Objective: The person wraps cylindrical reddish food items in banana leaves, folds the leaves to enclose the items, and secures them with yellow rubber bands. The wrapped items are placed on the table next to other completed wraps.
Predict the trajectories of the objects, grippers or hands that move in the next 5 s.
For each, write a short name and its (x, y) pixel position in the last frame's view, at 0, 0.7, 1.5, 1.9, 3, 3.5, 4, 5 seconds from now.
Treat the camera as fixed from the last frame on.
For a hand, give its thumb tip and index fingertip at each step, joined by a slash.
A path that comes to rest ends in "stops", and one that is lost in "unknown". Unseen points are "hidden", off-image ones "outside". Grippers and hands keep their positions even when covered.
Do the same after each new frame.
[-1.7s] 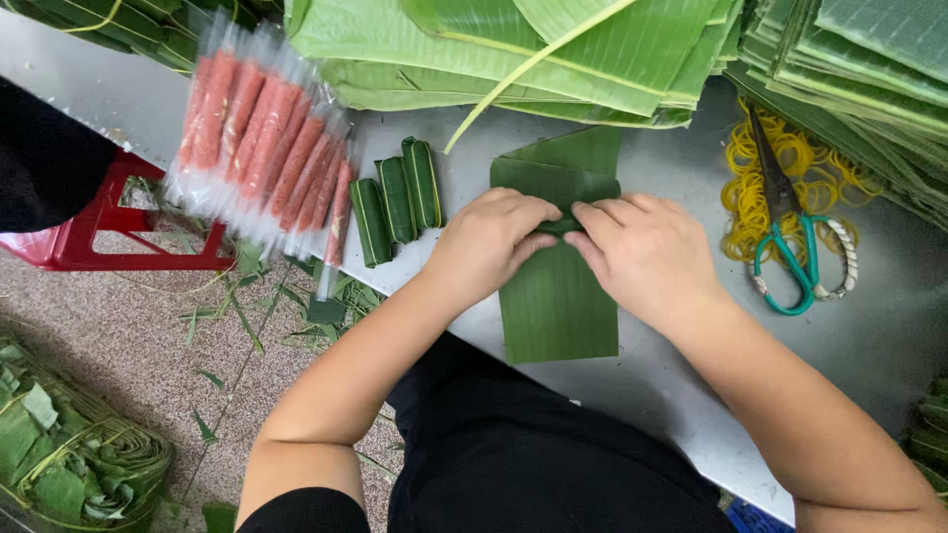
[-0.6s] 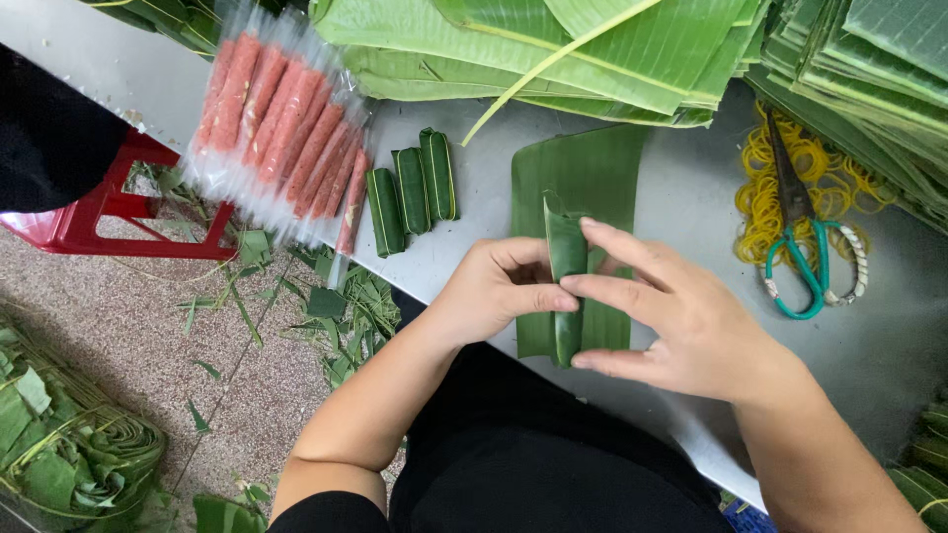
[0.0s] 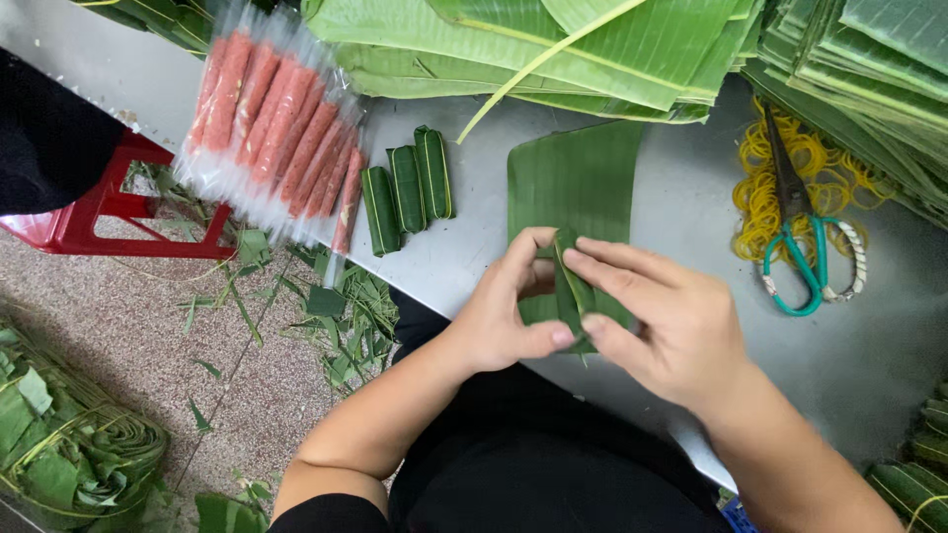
rolled banana leaf parcel: (573, 290) (568, 322) (616, 332) (603, 338) (557, 279) (577, 300) (552, 259) (553, 299)
yellow rubber band: hidden hidden hidden hidden (537, 282) (593, 263) (532, 259) (559, 323)
left hand: (574, 334)/(573, 241) (542, 315)/(615, 337) (601, 371)/(615, 274) (598, 383)/(598, 279) (556, 346)/(554, 219) (567, 353)/(571, 239) (544, 288)/(568, 232) (563, 359)/(542, 235)
right hand: (587, 321)/(581, 260) (562, 342)/(564, 307) (631, 274)/(614, 279) (712, 189)/(716, 183) (578, 284)/(578, 270) (613, 291)/(605, 295) (556, 316)/(561, 298) (570, 336)/(547, 281)

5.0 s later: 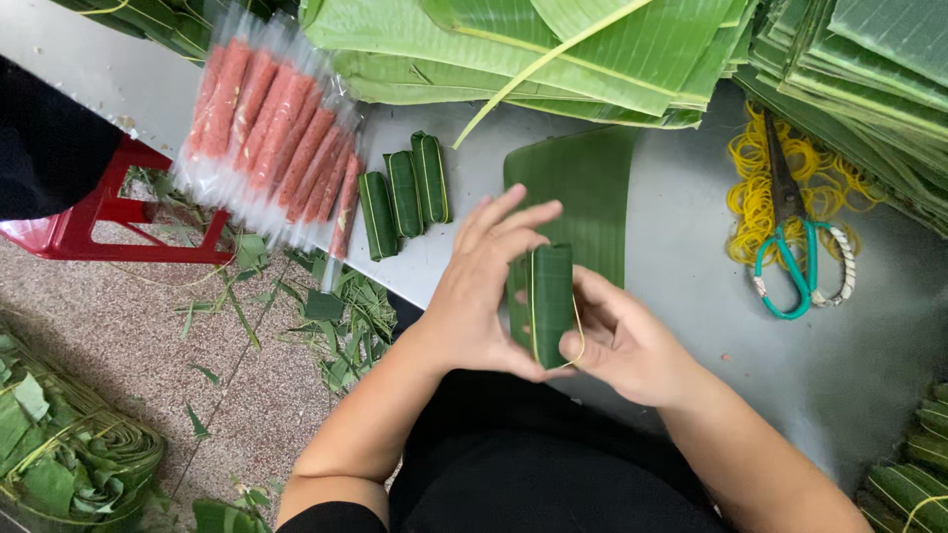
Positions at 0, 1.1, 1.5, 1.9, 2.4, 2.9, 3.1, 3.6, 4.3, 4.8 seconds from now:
rolled banana leaf parcel: (551, 305) (386, 196) stops
light green banana leaf with long rib: (578, 18) (581, 41) (664, 182) (811, 185) (589, 260) (592, 275) (544, 272) (916, 16) hidden hidden
bunch of light green leaf pieces: hidden hidden (499, 207) (385, 165) (491, 237) (466, 220) (455, 234) (384, 208) (466, 247) (393, 212)
rounded light green banana leaf: (590, 47) (590, 47) (590, 47) (590, 47) (590, 47) (590, 47) (590, 47) (590, 47) outside (588, 131)
left hand: (560, 365)/(540, 241) (427, 225)/(403, 166) (509, 222)/(511, 185) (375, 177)/(388, 158) (532, 284)/(540, 250) (475, 266)/(458, 227) (490, 263)/(497, 250) (391, 209)/(393, 161) (449, 258)/(496, 212) (456, 218)/(488, 176)
right hand: (568, 342)/(545, 286) (535, 238)/(499, 180) (660, 228)/(613, 236) (736, 242)/(700, 244) (589, 294)/(572, 256) (592, 330)/(573, 305) (541, 331)/(535, 340) (822, 248)/(799, 203) (606, 45)/(620, 12) (599, 225)/(599, 206)

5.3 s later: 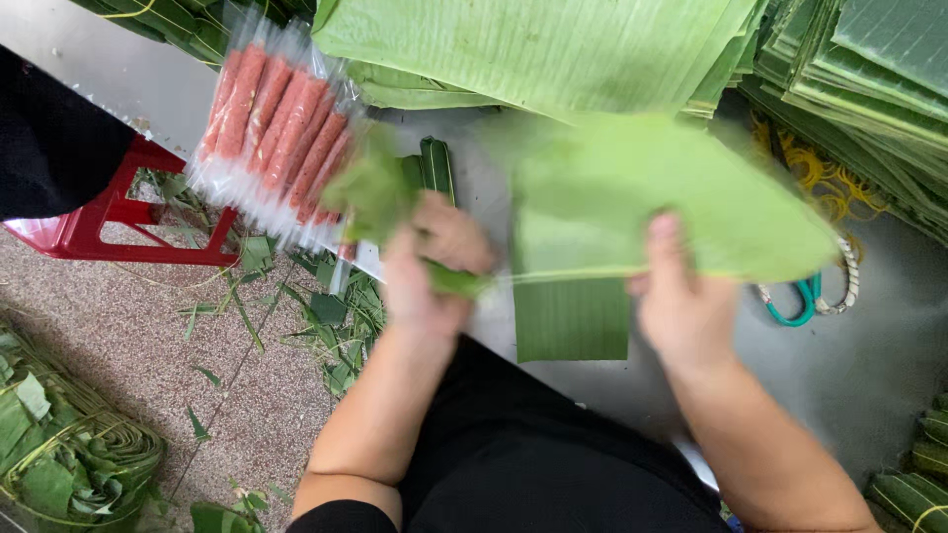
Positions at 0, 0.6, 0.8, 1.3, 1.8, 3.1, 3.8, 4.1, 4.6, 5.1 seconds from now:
red sausage stick in plastic: (352, 211) (352, 211) (352, 211) (352, 211) (352, 211) (489, 297) (575, 287) (572, 287) hidden hidden
bunch of light green leaf pieces: (378, 192) (431, 222) (210, 228) (499, 334) (524, 345) (571, 256) (579, 256) (579, 259) (584, 240) (574, 225)
rounded light green banana leaf: (652, 200) (570, 260) (715, 216) hidden hidden hidden hidden hidden hidden hidden
left hand: (403, 203)/(428, 212) (452, 231)/(463, 218) (229, 212)/(251, 182) (490, 337)/(503, 306) (535, 325)/(554, 305) (482, 307)/(489, 273) (535, 285)/(519, 295) (549, 322)/(550, 291) (560, 281)/(566, 254) (568, 284)/(577, 262)
right hand: (679, 215)/(668, 206) (552, 310)/(540, 267) (637, 269)/(603, 277) (505, 316)/(499, 264) (529, 360)/(537, 314) (563, 330)/(554, 288) (608, 298)/(621, 310) (588, 326)/(590, 291) (586, 287)/(588, 262) (590, 262)/(586, 239)

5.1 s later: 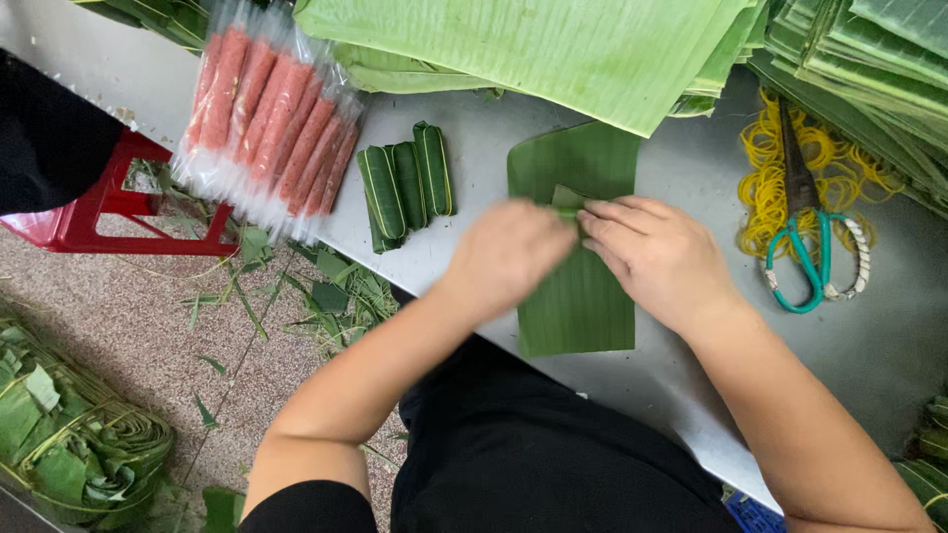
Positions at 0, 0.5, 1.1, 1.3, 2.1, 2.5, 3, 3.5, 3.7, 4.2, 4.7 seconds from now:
dark green banana leaf wrapper: (576, 259) (576, 259) (579, 230) (570, 230) (574, 207) (569, 193) (526, 282) (560, 307) (557, 303) (564, 339) (556, 293)
bunch of light green leaf pieces: (570, 207) (553, 283) hidden hidden hidden hidden hidden hidden hidden hidden hidden
left hand: (565, 269)/(574, 246) (548, 350)/(567, 329) (561, 267)/(561, 253) (551, 312)/(553, 282) (553, 254)/(554, 220) (551, 229)/(551, 182) (563, 297)/(562, 249) (557, 349)/(565, 230) (545, 361)/(551, 235) (541, 337)/(580, 279) (559, 347)/(565, 264)
right hand: (588, 246)/(583, 222) (585, 316)/(574, 287) (580, 309)/(577, 271) (572, 312)/(571, 274) (579, 253)/(580, 224) (579, 232)/(576, 189) (570, 287)/(561, 235) (560, 361)/(565, 259) (566, 354)/(560, 270) (549, 341)/(542, 315) (564, 337)/(558, 291)

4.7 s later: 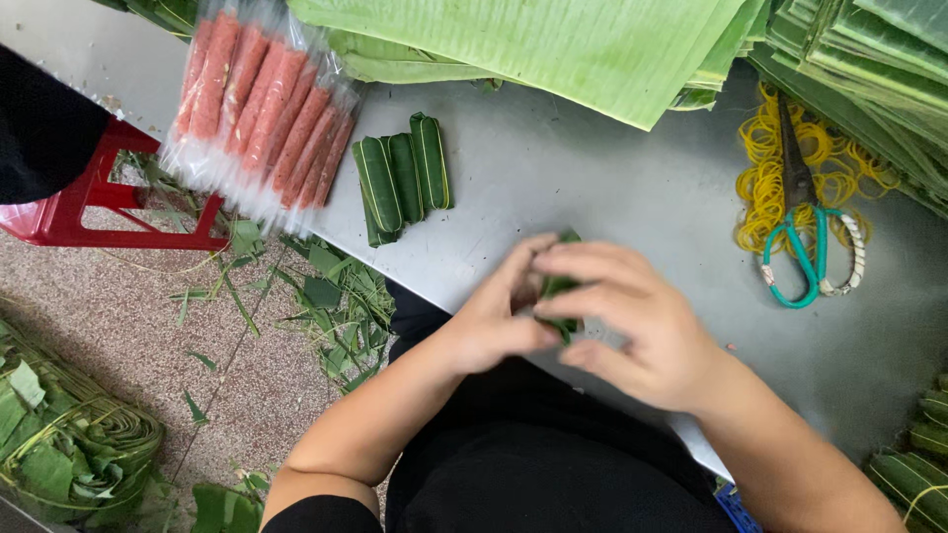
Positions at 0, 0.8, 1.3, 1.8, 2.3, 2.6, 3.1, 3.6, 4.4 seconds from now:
dark green banana leaf wrapper: (561, 289) (598, 325) (569, 302) (571, 311) (518, 269) (528, 278) (554, 266) (530, 365) (400, 183)
large dark green banana leaf: (904, 15) (904, 15) (904, 15) (904, 15) (904, 15) (904, 15) (904, 15) (904, 15) (834, 43)
yellow rubber band: hidden hidden hidden (580, 279) (543, 303) (530, 289) (564, 290) (547, 366) hidden
left hand: (559, 343)/(565, 259) (595, 378)/(582, 264) (568, 373)/(548, 242) (561, 365)/(554, 243) (510, 300)/(539, 215) (567, 312)/(497, 225) (578, 332)/(536, 210) (519, 421)/(555, 275) (503, 237)/(502, 161)
right hand: (566, 333)/(560, 286) (648, 226)/(636, 219) (725, 193)/(724, 190) (608, 311)/(599, 313) (558, 368)/(557, 349) (627, 287)/(590, 267) (573, 324)/(551, 280) (618, 281)/(591, 272) (797, 160)/(795, 142)

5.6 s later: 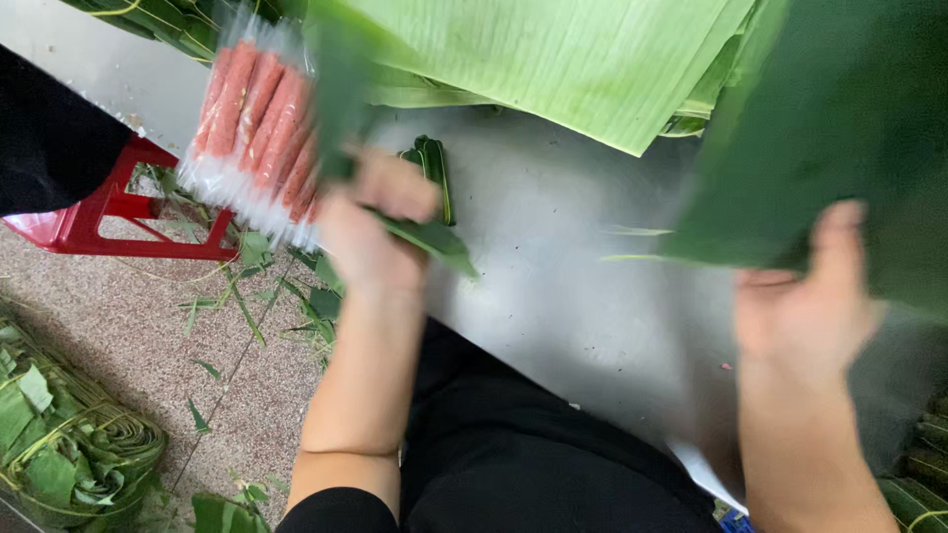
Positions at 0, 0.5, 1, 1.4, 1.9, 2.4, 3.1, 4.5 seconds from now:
large dark green banana leaf: (829, 141) (744, 148) (575, 161) (526, 154) (503, 184) (117, 237) (253, 192) (140, 419)
narrow dark green leaf strip: (348, 104) (473, 84) stops
teal-handled scissors: (787, 231) (787, 231) (787, 231) (787, 231) (787, 231) (787, 231) (787, 223) (342, 343)
left hand: (343, 158)/(361, 183) (506, 175)/(504, 105) (439, 169)/(449, 159) (436, 191)/(459, 169) (517, 249)/(519, 213) (96, 219)/(139, 201) (301, 235)/(275, 200) (251, 372)/(220, 350)
right hand: (834, 210)/(825, 174) (655, 254)/(651, 217) (681, 274)/(662, 294) (583, 318)/(577, 309) (628, 284)/(635, 281) outside/(903, 283) (794, 290)/(837, 269) (340, 355)/(374, 384)

